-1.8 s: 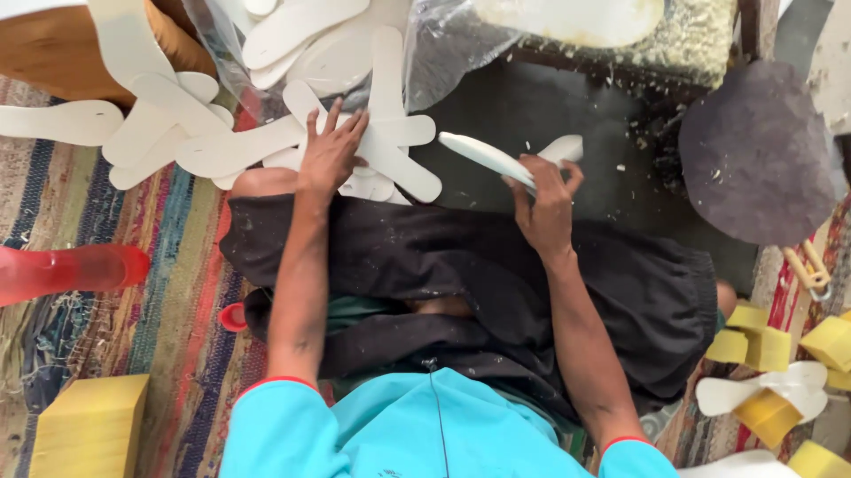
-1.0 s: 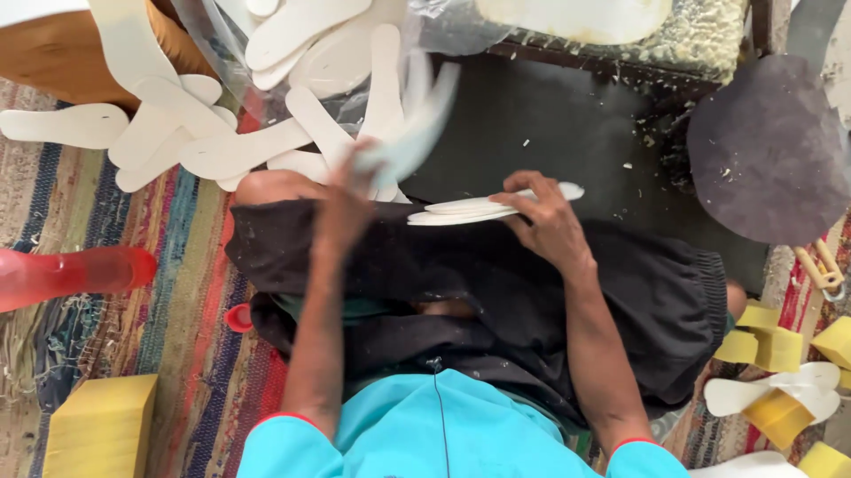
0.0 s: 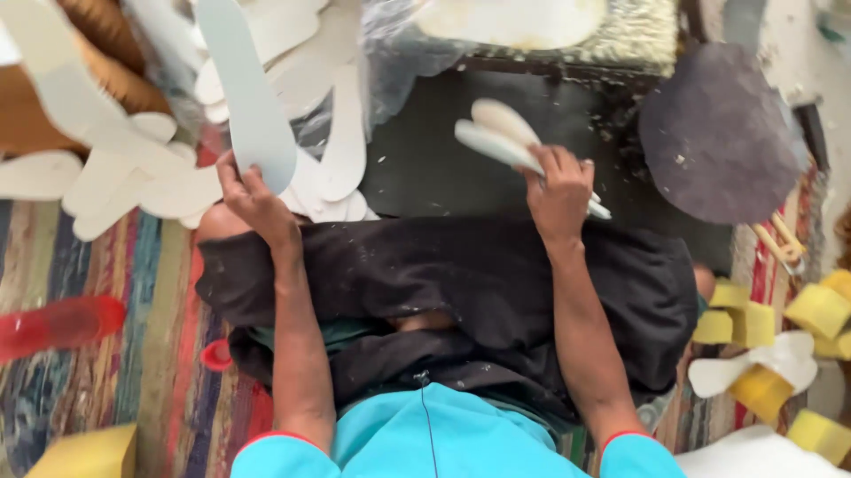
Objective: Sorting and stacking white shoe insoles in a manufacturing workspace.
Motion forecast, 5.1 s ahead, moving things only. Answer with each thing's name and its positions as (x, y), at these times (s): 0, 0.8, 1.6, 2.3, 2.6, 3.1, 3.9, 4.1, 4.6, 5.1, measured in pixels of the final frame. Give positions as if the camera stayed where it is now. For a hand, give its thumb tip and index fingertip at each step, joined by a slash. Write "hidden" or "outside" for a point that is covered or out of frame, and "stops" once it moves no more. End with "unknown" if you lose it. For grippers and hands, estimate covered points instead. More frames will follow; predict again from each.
stack of white insoles: (521, 149) (508, 153) (531, 163) (579, 150) (582, 159) (651, 170) (603, 186) (561, 195) (578, 156) (468, 232)
white insole: hidden hidden hidden hidden (368, 91) (536, 161) (507, 186) (507, 186) (507, 186) (453, 169)
small bunch of white insoles: (312, 189) (312, 189) (296, 169) (340, 139) (313, 93) (447, 128) (423, 179) (472, 192) hidden hidden
white insole: (344, 133) (323, 126) hidden hidden hidden hidden hidden hidden hidden hidden
left hand: (259, 160)/(250, 142) (336, 165)/(312, 150) (336, 180)/(360, 146) (356, 123)/(361, 87) (318, 80)/(309, 40) (425, 183)/(452, 184) (359, 161)/(334, 133) (423, 145)/(428, 128) (446, 185)/(407, 144) (433, 191)/(437, 153)
right hand: (522, 161)/(532, 145) (501, 166)/(520, 153) (537, 165)/(520, 152) (582, 159)/(584, 137) (583, 173)/(571, 148) (662, 200)/(627, 152) (613, 207)/(570, 174) (592, 195)/(531, 181) (595, 162)/(567, 144) (475, 253)/(473, 210)

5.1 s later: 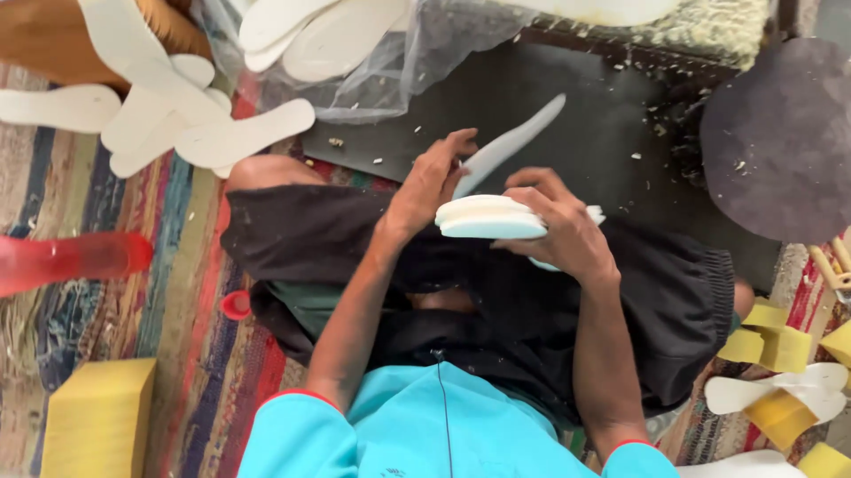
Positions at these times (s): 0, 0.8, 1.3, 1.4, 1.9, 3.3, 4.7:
stack of white insoles: (499, 219) (553, 154) (555, 170) (569, 166) (561, 164) (561, 157) (612, 172)
white insole: (245, 134) (287, 121) hidden hidden hidden hidden hidden
small bunch of white insoles: (153, 96) (153, 96) (153, 96) (153, 96) (164, 87) (223, 69) hidden
left hand: (465, 173)/(475, 134) (291, 113)/(294, 105) (451, 210)/(455, 191) (326, 139)/(330, 123) (227, 119)/(145, 75) (233, 39)/(192, 1) (388, 117)/(387, 100)
right hand: (503, 242)/(507, 197) (518, 185)/(547, 158) (569, 184)/(546, 159) (582, 178)/(558, 152) (573, 176)/(560, 152) (576, 174)/(564, 147) (654, 188)/(580, 167)

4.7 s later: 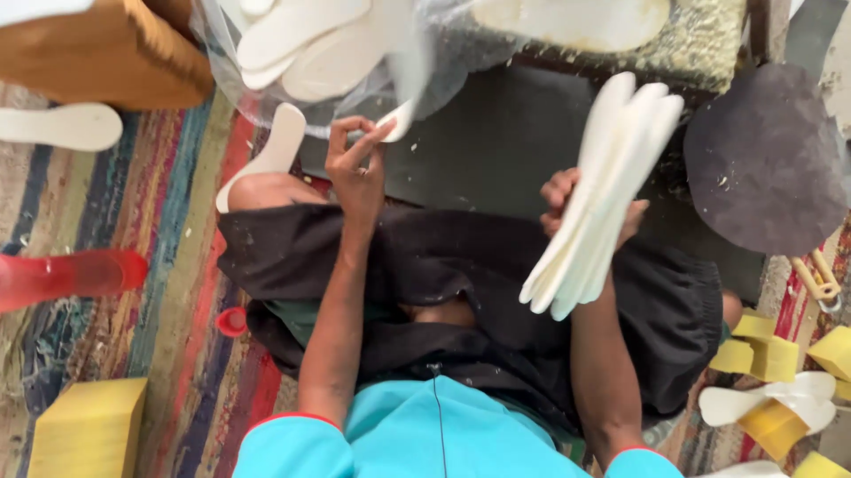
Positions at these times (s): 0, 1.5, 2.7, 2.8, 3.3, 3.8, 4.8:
stack of white insoles: (604, 193) (585, 198) (574, 188) (573, 186) (591, 226) (526, 199) (526, 183)
clear plastic bag of insoles: (339, 56) (339, 56) (339, 56) (339, 56) (339, 56) (339, 56) outside
white insole: (59, 126) (59, 126) (76, 101) (105, 119) (395, 200) hidden hidden
left hand: (384, 136)/(383, 121) (422, 203)/(429, 186) (188, 135)/(131, 119) (169, 139)/(117, 134) (322, 167)/(333, 146) (504, 120)/(503, 124) outside
right hand: (645, 208)/(573, 187) (629, 214)/(553, 180) (609, 196)/(568, 168) (611, 194)/(566, 165) (629, 241)/(542, 187) (558, 208)/(521, 178) (543, 166)/(529, 167)

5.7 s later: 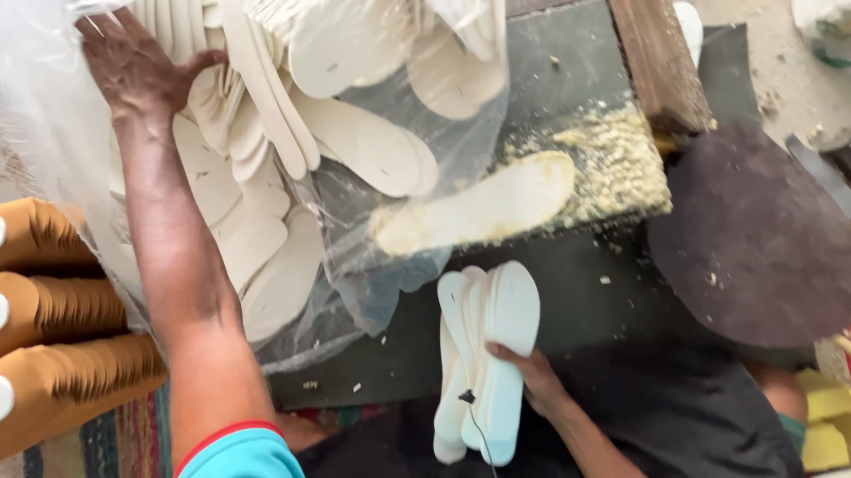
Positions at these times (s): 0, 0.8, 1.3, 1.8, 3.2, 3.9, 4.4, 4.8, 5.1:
stack of white insoles: (485, 361) (488, 356) (488, 353) (486, 361) (613, 371) (605, 372) (607, 370) (608, 360) (612, 364)
clear plastic bag of insoles: (266, 153) (278, 162) hidden hidden (275, 463) stops
thick bunch of white insoles: hidden hidden hidden hidden (260, 330) (272, 298) (273, 259) (228, 317) (326, 456)
left hand: (210, 69)/(121, 23) (227, 126)/(185, 108) unknown
right hand: (490, 347)/(495, 332) (493, 353)/(500, 335) (494, 352)/(507, 333) (493, 360)/(505, 335) (610, 410)/(617, 352) (604, 402)/(609, 343) (607, 398)/(606, 343) (609, 394)/(612, 339) (617, 393)/(610, 341)

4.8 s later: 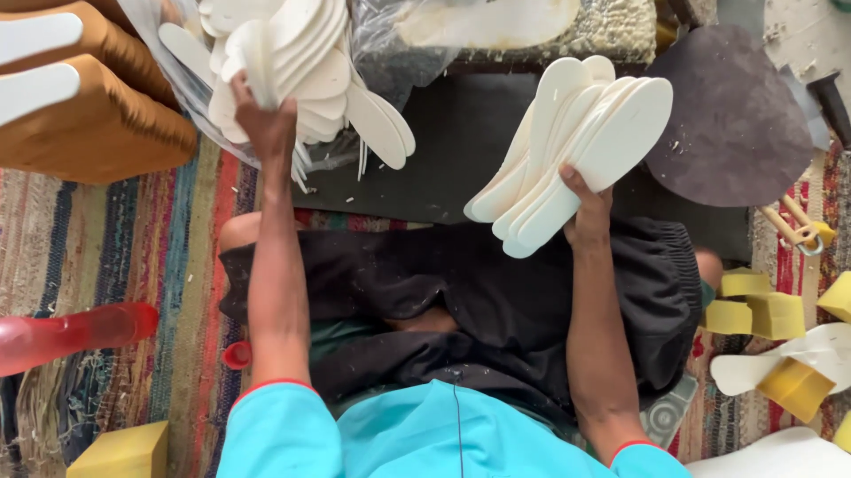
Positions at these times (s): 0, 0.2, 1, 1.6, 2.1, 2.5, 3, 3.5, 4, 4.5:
stack of white insoles: (572, 153) (575, 156) (568, 161) (573, 156) (565, 165) (580, 186) (509, 195) (582, 163) (604, 126) (485, 175)
thick bunch of white insoles: (263, 64) (327, 157) (370, 140) (153, 76) (220, 78) (332, 147) hidden hidden hidden hidden
white insole: hidden hidden hidden hidden (369, 130) (369, 130) (369, 130) (404, 138) (256, 101) (213, 120)
left hand: (290, 103)/(264, 73) (332, 162)/(266, 119) (365, 142)/(399, 104) (227, 101)/(153, 46) (261, 91)/(185, 57) (367, 169)/(357, 116) (434, 176)/(445, 135) (433, 152)/(408, 166) (290, 137)/(289, 146) (468, 229)/(470, 144)
right hand: (565, 172)/(581, 143) (571, 171)/(579, 145) (574, 174)/(580, 144) (592, 174)/(582, 140) (605, 174)/(580, 142) (628, 211)/(551, 169) (545, 229)/(515, 182) (639, 192)/(610, 142) (560, 197)/(592, 139) (506, 233)/(500, 136)

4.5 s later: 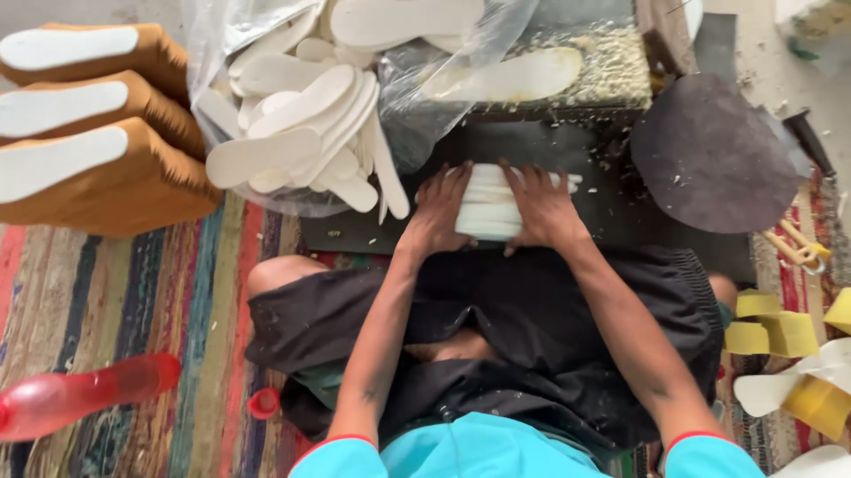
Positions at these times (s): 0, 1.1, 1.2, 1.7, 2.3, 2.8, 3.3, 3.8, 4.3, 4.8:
stack of white insoles: (492, 202) (472, 202) (473, 199) (476, 202) (478, 211) (484, 212) (495, 212) stops
black cloth: (499, 312) (477, 309) (473, 307) (473, 314) (477, 332) (477, 332) (477, 332) (488, 339) (481, 348) (474, 340)
left hand: (473, 254)/(476, 174) (428, 360)/(441, 331) (416, 368)/(434, 337) (418, 376)/(419, 341) (445, 258)/(435, 175) (447, 274)/(440, 188) (403, 371)/(379, 323) (342, 368)/(352, 345) (326, 373)/(320, 358) (311, 280)/(315, 262)
right hand: (510, 258)/(504, 167) (501, 248)/(503, 171) (501, 248)/(504, 170) (501, 256)/(505, 170) (500, 257)/(500, 176) (515, 264)/(533, 171) (539, 264)/(561, 181) (676, 318)/(719, 332) (680, 313)/(700, 322) (473, 377)/(472, 368)

